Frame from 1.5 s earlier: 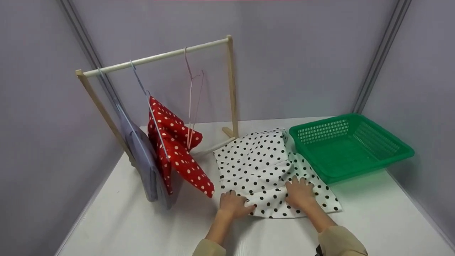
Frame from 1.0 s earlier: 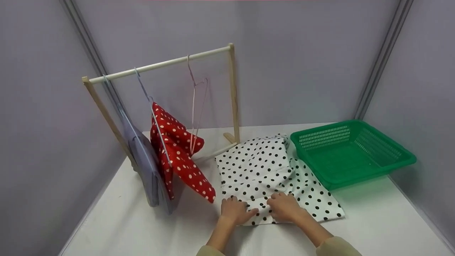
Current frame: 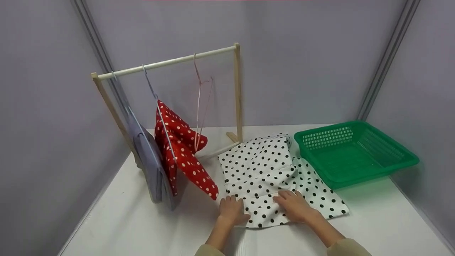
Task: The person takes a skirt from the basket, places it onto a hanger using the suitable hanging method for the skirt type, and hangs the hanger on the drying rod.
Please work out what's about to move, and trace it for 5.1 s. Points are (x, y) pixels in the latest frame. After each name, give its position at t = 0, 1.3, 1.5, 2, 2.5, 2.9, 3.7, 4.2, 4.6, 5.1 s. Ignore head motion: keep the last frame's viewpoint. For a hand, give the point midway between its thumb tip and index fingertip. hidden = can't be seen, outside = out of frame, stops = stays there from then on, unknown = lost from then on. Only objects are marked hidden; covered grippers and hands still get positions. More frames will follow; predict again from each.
pink clothes hanger: (202, 108) (202, 108) (202, 108) (202, 108) (202, 108) (202, 108) (202, 103) (204, 102) (208, 96) (220, 119)
left hand: (242, 213) (240, 233) (240, 225) (241, 221) (239, 211) (223, 142) (206, 132) (205, 123) (216, 128) (230, 156)
right hand: (276, 203) (276, 229) (276, 229) (273, 227) (272, 220) stops

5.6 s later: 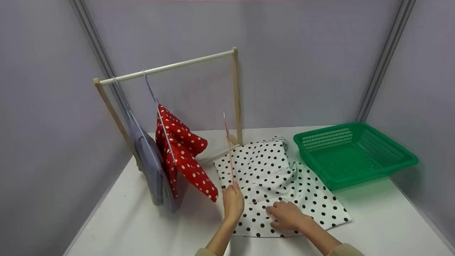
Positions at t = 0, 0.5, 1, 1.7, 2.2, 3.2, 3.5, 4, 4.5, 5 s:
white skirt with black polka dots: (274, 187) (274, 186) (275, 185) (286, 175) (287, 172) (279, 179) (279, 179) (280, 180) stops
pink clothes hanger: (230, 151) (228, 161) (227, 162) (222, 164) (220, 166) (232, 175) (235, 175) (250, 179) (254, 182) (259, 185)
left hand: (236, 186) (234, 196) (234, 198) (230, 200) (230, 199) (240, 207) (240, 208) (252, 214) unknown
right hand: (269, 220) (250, 222) (252, 212) (268, 184) (278, 178) (253, 194) (250, 196) (251, 197) (252, 180) (255, 179)

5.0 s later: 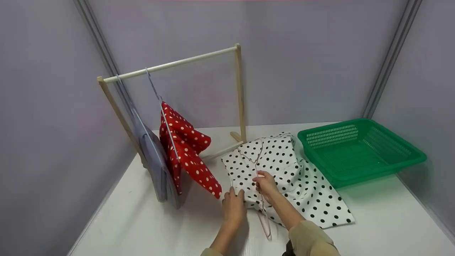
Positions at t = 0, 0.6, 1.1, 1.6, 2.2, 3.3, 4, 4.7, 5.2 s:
white skirt with black polka dots: (284, 178) (285, 178) (289, 179) (292, 185) (283, 189) stops
pink clothes hanger: (259, 181) (262, 181) (269, 177) (278, 182) (285, 184) (283, 186) (281, 185) (277, 185) (272, 180)
left hand: (240, 197) (239, 202) (238, 205) (237, 206) (237, 207) (275, 206) (282, 200) (280, 199) (276, 193)
right hand: (254, 175) (255, 166) (262, 167) (271, 166) (281, 163) (280, 163) (277, 163) (309, 159) (329, 170)

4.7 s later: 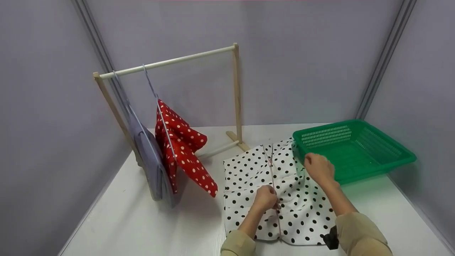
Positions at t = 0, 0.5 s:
right hand: (304, 159) (324, 170)

